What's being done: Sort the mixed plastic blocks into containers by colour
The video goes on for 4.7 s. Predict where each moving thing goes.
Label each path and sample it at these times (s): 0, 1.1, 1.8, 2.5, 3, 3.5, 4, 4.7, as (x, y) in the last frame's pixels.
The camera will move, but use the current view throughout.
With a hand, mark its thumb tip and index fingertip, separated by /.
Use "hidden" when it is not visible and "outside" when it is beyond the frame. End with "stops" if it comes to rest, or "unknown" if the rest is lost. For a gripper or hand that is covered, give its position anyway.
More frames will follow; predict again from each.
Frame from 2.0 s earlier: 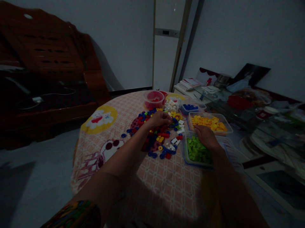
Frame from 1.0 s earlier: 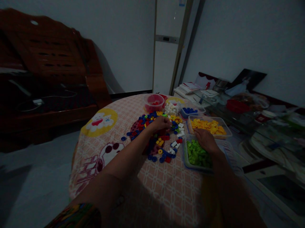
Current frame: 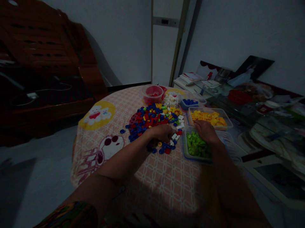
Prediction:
white plastic block: (172, 143) (172, 143) (172, 143) (172, 143) (171, 136) (171, 129) (172, 96) hidden
left hand: (167, 143)/(167, 142) (169, 139)/(169, 137) (172, 99)/(170, 94) (170, 133)/(167, 134) (171, 147)/(171, 142) (171, 134)/(175, 131) (174, 103)/(173, 96) (165, 143)/(169, 145)

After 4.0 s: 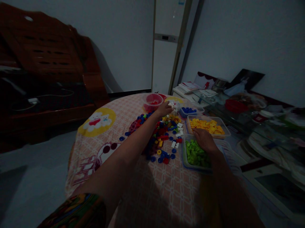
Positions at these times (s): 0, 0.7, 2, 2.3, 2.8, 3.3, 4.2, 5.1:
white plastic block: (173, 144) (173, 144) (173, 144) (170, 143) (165, 140) (164, 140) (163, 140) hidden
white plastic block: (177, 146) (177, 146) (177, 146) (174, 142) (170, 137) (171, 135) hidden hidden
left hand: (173, 112)/(172, 104) (165, 151)/(169, 153) (173, 113)/(172, 108) (177, 141)/(177, 138) (166, 131)/(171, 131) (169, 137)/(173, 134) (167, 118)/(169, 116) (168, 122)/(167, 124)

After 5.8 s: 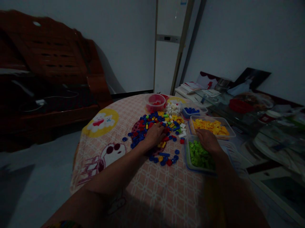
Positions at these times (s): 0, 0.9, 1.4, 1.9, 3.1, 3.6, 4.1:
left hand: (164, 134)/(164, 132) (161, 133)/(163, 131) (155, 128)/(159, 129) (155, 127)/(159, 127) (162, 115)/(162, 116) (155, 116)/(156, 115) (146, 122)/(149, 121)

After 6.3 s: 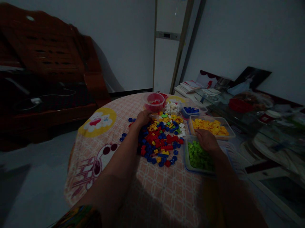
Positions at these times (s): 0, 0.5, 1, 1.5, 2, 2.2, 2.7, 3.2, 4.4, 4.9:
left hand: (149, 116)/(153, 114) (153, 118)/(158, 118) (165, 110)/(170, 109) (155, 123)/(153, 124) (160, 122)/(160, 123) (158, 121)/(158, 121) (161, 121)/(163, 121) (165, 112)/(167, 108) (160, 123)/(161, 122) (162, 119)/(163, 120)

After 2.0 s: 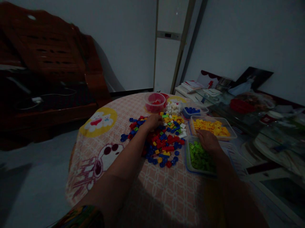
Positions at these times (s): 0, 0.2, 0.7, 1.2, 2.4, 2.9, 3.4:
left hand: (160, 122)/(161, 123) (159, 121)/(159, 121) (162, 121)/(164, 121) (166, 112)/(168, 108) (161, 123)/(162, 122) (163, 119)/(164, 121) (169, 109)/(170, 106)

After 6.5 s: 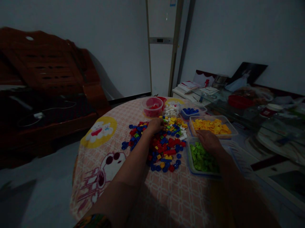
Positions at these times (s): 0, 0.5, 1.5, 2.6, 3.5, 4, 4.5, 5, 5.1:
left hand: (163, 128)/(163, 126) (165, 124)/(166, 123) (161, 123)/(160, 124) (164, 126)/(164, 126) (167, 123)/(168, 122) (167, 114)/(165, 105) (168, 124)/(171, 122) (164, 123)/(165, 122) (164, 124)/(165, 122)

